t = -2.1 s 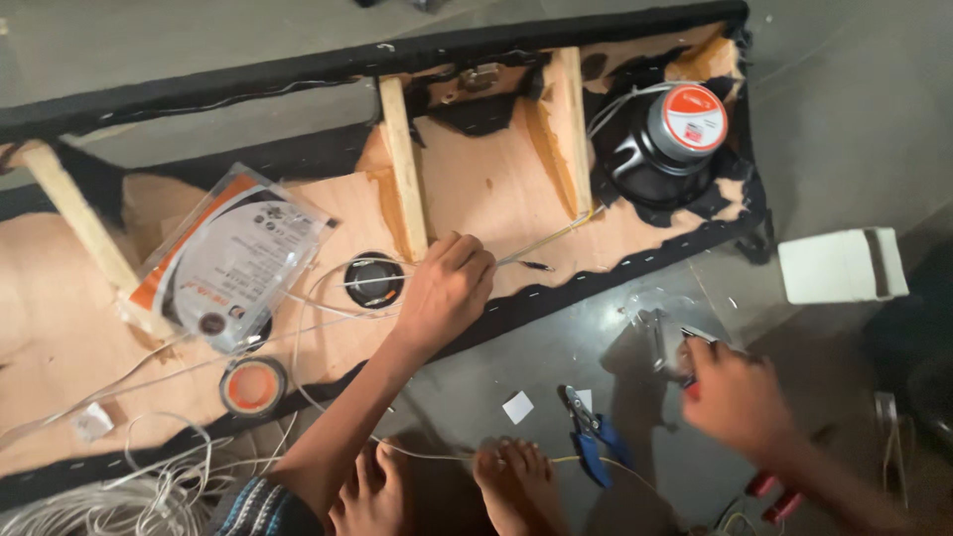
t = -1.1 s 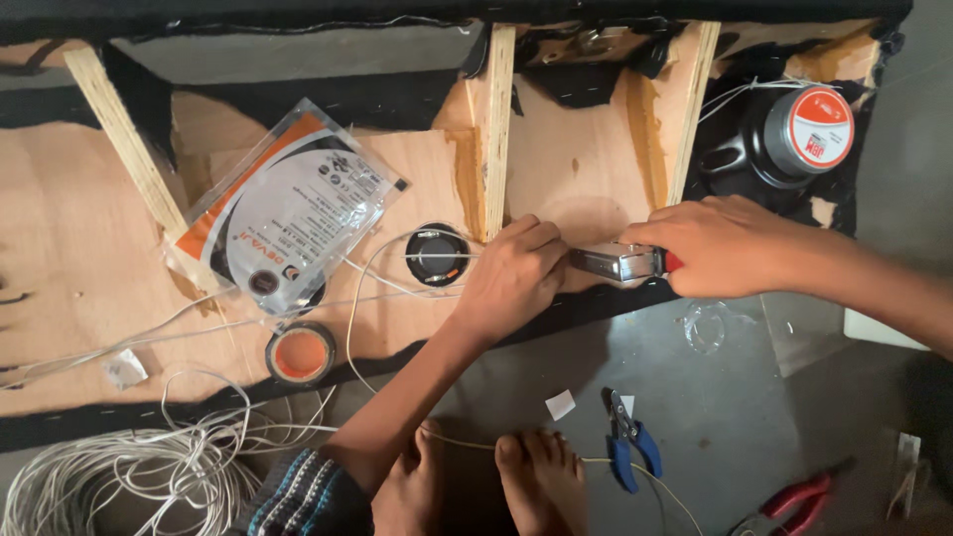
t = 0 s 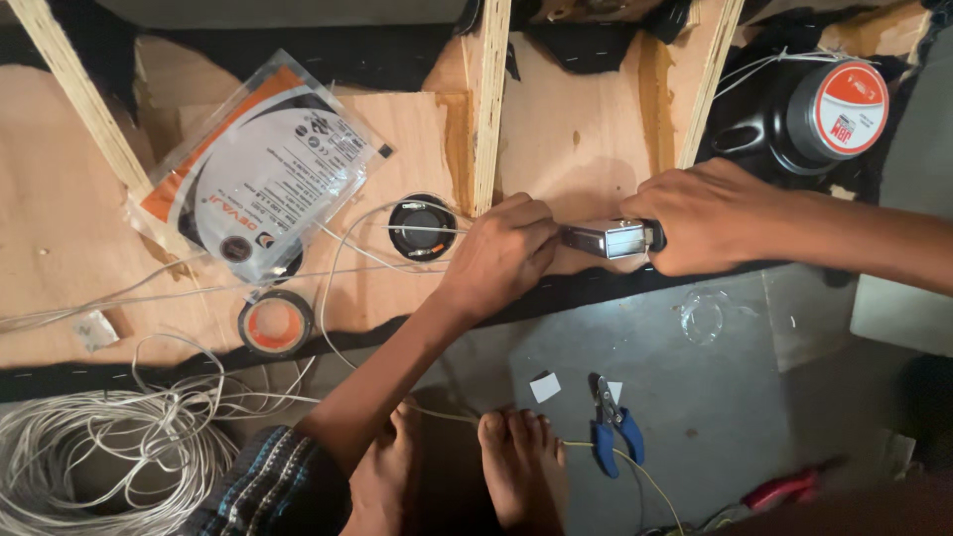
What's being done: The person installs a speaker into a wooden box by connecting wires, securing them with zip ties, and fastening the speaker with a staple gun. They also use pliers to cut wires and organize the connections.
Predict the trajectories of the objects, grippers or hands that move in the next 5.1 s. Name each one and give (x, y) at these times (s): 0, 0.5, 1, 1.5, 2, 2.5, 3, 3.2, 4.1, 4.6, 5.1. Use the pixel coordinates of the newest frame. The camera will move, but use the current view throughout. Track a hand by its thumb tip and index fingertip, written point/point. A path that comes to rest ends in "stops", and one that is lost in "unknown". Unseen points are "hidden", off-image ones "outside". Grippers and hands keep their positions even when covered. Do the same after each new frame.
metal staple gun with red handle: (618, 240) (621, 245) (703, 309) (661, 323) (605, 236) (559, 232) (547, 224) (546, 219) (545, 227) (597, 299) (618, 422)
yellow wire: (325, 298) (329, 294) (341, 281) (328, 306) (330, 272) (319, 265) (307, 260) (300, 264) (295, 261) (302, 244) (293, 267)
white speaker wire: (372, 256) (380, 254) (383, 257) (378, 258) (365, 233) (357, 224) (354, 223) (356, 225) (360, 221) (362, 220) (376, 225)
left hand: (554, 246)/(553, 240) (556, 242)/(552, 239) (557, 240)/(559, 234) (519, 239)/(525, 215) (494, 257)/(502, 213) (466, 234)/(473, 216) (457, 233)/(467, 210) (454, 234)/(464, 212) (461, 229)/(467, 210) (460, 231)/(467, 214) (465, 237)/(468, 231)
right hand: (663, 252)/(656, 236) (667, 259)/(649, 255) (753, 348)/(706, 283) (715, 359)/(680, 324) (670, 255)/(628, 225) (603, 244)/(586, 223) (587, 243)/(571, 215) (577, 246)/(579, 220) (573, 246)/(558, 223) (645, 309)/(590, 279) (655, 455)/(628, 412)

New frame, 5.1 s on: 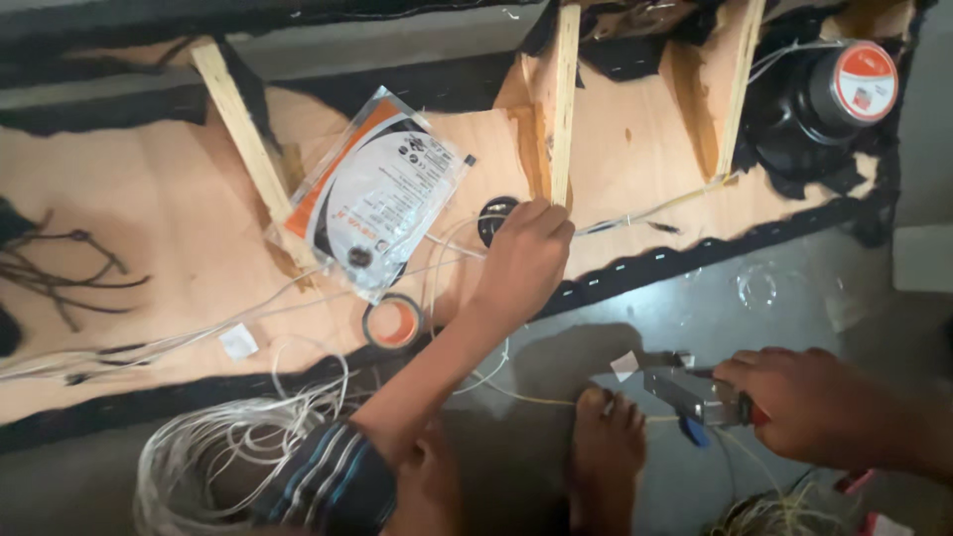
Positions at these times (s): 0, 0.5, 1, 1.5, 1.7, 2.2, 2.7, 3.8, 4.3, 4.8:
metal staple gun with red handle: (706, 399) (629, 345) (606, 335) (633, 333) stops
yellow wire: (435, 283) (497, 457) (497, 457) (525, 248) (535, 233) (545, 293) (482, 298) (527, 230) (531, 228) (533, 223)
white speaker wire: (459, 249) (460, 243) (460, 243) (460, 243) (521, 243) (538, 228) (526, 230) (515, 195) stops
left hand: (555, 247)/(557, 241) (439, 251)/(431, 212) (438, 296)/(443, 277) (544, 400)/(531, 366) (518, 332)/(526, 312) (529, 253)/(518, 239) (519, 177)/(520, 162) (502, 249)/(507, 243) stops
right hand: (752, 420)/(714, 387) (667, 371)/(660, 333) (613, 388)/(605, 325) (559, 220)/(542, 210) (566, 221)/(552, 210) (590, 236)/(574, 223) (568, 228)/(556, 215) (545, 220)/(540, 210) (561, 185)/(558, 177) (643, 331)/(631, 274)

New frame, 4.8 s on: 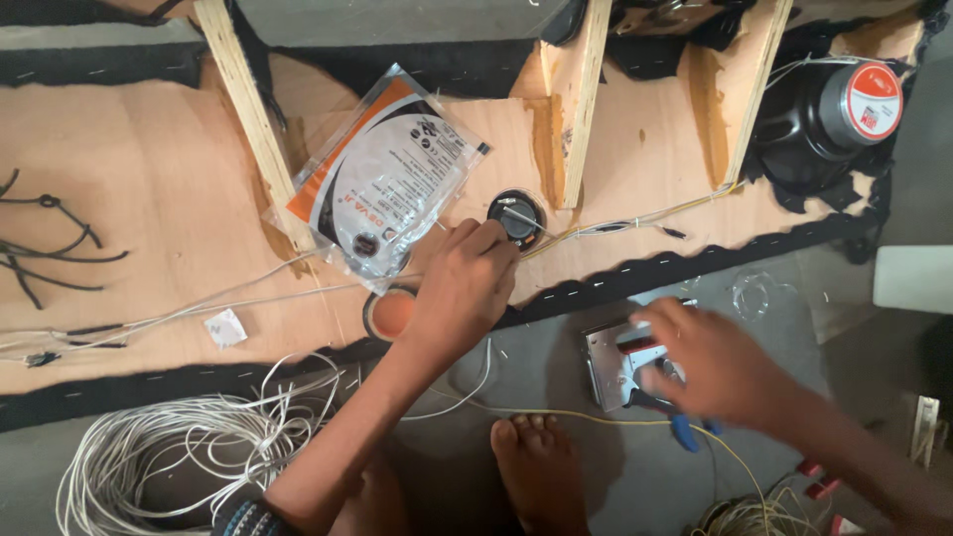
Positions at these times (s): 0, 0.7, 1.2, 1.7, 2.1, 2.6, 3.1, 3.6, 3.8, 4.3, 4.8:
metal staple gun with red handle: (625, 362) (632, 370) (584, 263) (570, 254) (566, 254) (577, 256) (625, 351) (637, 362) (634, 385) stops
orange and white plastic packet: (383, 176) (383, 176) (383, 176) (383, 176) (383, 176) (383, 176) (383, 176) (383, 176) (383, 176) (388, 148) (172, 134)
yellow wire: (543, 246) (538, 251) (566, 410) (564, 407) (563, 409) (571, 415) (415, 301) (415, 301) (415, 301) (390, 335) (485, 434)
white speaker wire: (523, 217) (525, 222) (520, 213) (518, 218) (519, 233) (531, 238) (454, 254) stops
left hand: (510, 270)/(511, 265) (504, 272)/(503, 271) (507, 263)/(507, 256) (505, 255)/(501, 258) (502, 253)/(497, 256) (512, 258)/(506, 255) (373, 317)/(337, 274) (414, 467)/(406, 435) (380, 420)/(360, 381) (326, 239)/(282, 172) outside
right hand: (643, 362)/(637, 303) (667, 407)/(635, 338) (636, 285)/(598, 253) (618, 256)/(603, 245) (599, 267)/(601, 246) (611, 267)/(600, 248) (667, 392)/(656, 341) (585, 416)/(600, 373) (504, 428)/(504, 390) (441, 423)/(452, 391) (500, 444)/(503, 415)

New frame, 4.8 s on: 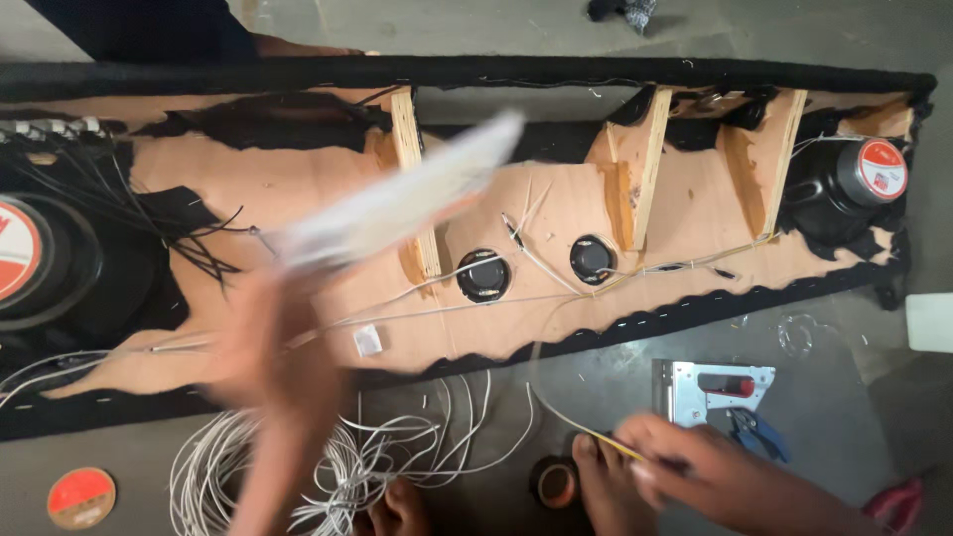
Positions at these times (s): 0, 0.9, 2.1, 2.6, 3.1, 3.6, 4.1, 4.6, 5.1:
orange and white plastic packet: (395, 201) outside stops
yellow wire: (603, 438) (477, 320) (392, 267) (308, 262) (373, 301) (432, 355) (225, 365) (315, 384) (520, 301)
white speaker wire: (548, 268) (548, 268) (548, 268) (548, 268) (548, 268) (548, 268) (548, 268) (548, 268) (577, 251)
left hand: (296, 310)/(298, 285) (407, 488)/(385, 467) (465, 488)/(439, 471) (444, 483)/(405, 488) (276, 361)/(281, 317) (278, 419)/(293, 378) (231, 402)/(262, 382) (352, 449)/(322, 446) (488, 336)/(491, 297)
right hand: (619, 444)/(615, 420) (536, 277)/(473, 289) (641, 458)/(638, 428) (627, 444)/(621, 417) (611, 406)/(623, 390) (372, 485)/(375, 460) (406, 497)/(404, 479) (583, 433)/(589, 404) (611, 286)/(600, 266)

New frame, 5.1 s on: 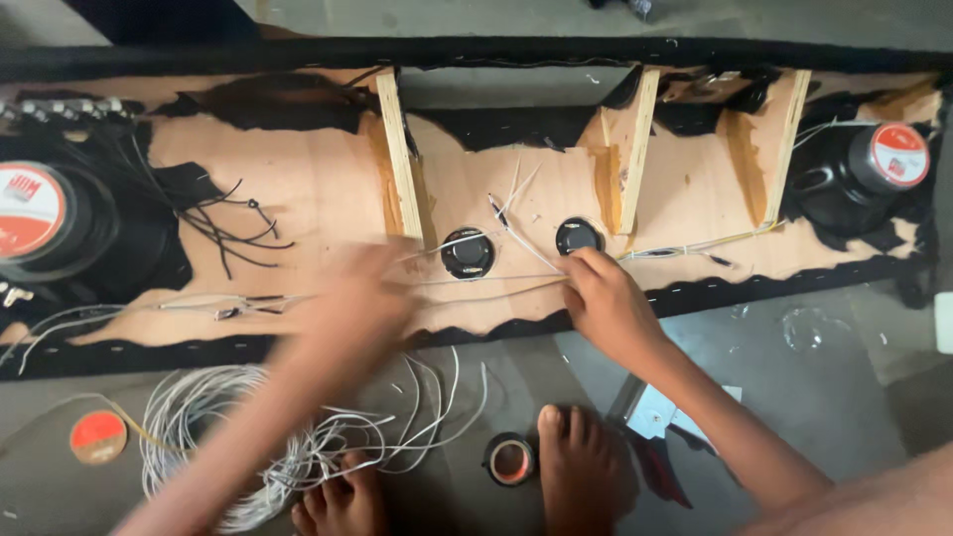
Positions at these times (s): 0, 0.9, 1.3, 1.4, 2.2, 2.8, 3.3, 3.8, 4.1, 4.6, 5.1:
metal staple gun with red handle: (667, 417) (693, 401) (700, 397) (691, 387) (606, 270) (600, 270) (605, 269) (522, 271) (492, 267) stops
yellow wire: (484, 298) (389, 339) (391, 335) (388, 337) (385, 339) (378, 342) (337, 340) (328, 337) stops
white speaker wire: (533, 250) (521, 254) (515, 244) (512, 245) (513, 237) (513, 240) stops
left hand: (442, 329)/(445, 291) (529, 297)/(541, 265) (532, 302)/(545, 280) (529, 303)/(545, 281) (537, 293)/(549, 277) (539, 293)/(548, 279) (461, 297)/(460, 272) (446, 300)/(451, 280) (449, 291)/(450, 277) (450, 294)/(455, 281) (458, 295)/(462, 281)
right hand: (570, 286)/(560, 266) (675, 467)/(693, 408) (702, 446)/(709, 387) (713, 426)/(710, 374) (639, 301)/(621, 273) (626, 294)/(629, 280) (646, 310)/(649, 280) (597, 268)/(571, 259) (562, 263)/(540, 258) (565, 263)/(541, 257) (558, 265)/(533, 252)

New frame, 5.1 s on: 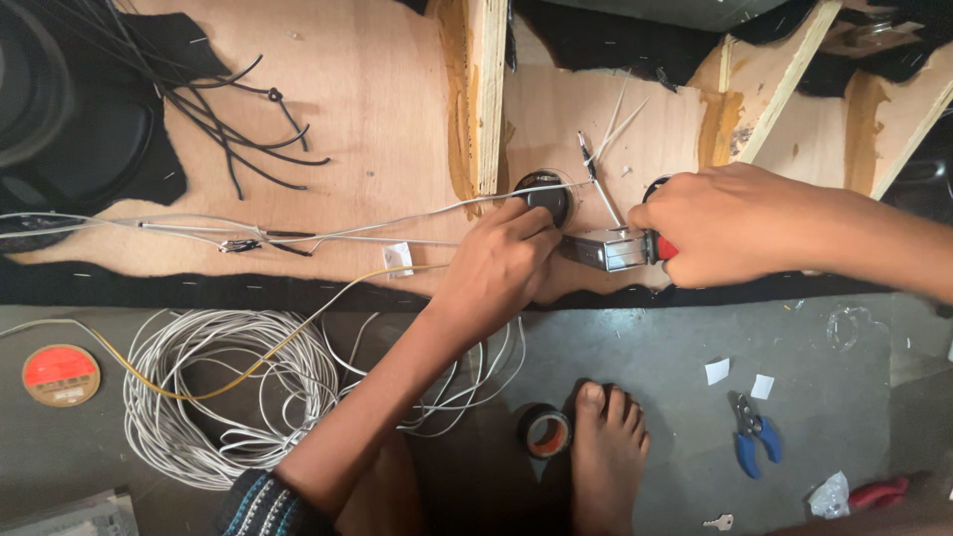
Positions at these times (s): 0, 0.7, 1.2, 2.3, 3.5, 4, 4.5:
metal staple gun with red handle: (618, 252) (615, 247) (618, 249) (619, 241) (679, 375) (675, 383) (634, 373)
yellow wire: (365, 275) (361, 273) (364, 273) (365, 278) (271, 257) stops
left hand: (543, 261)/(553, 244) (543, 260)/(548, 249) (551, 257)/(553, 248) (549, 258)/(555, 244) (396, 244)/(391, 206) (328, 170)/(314, 143) (267, 414)/(147, 399)
right hand: (689, 261)/(642, 226) (674, 260)/(655, 237) (672, 262)/(654, 239) (682, 253)/(660, 235) (723, 413)/(707, 351) (636, 433)/(675, 379) (618, 374)/(631, 333)

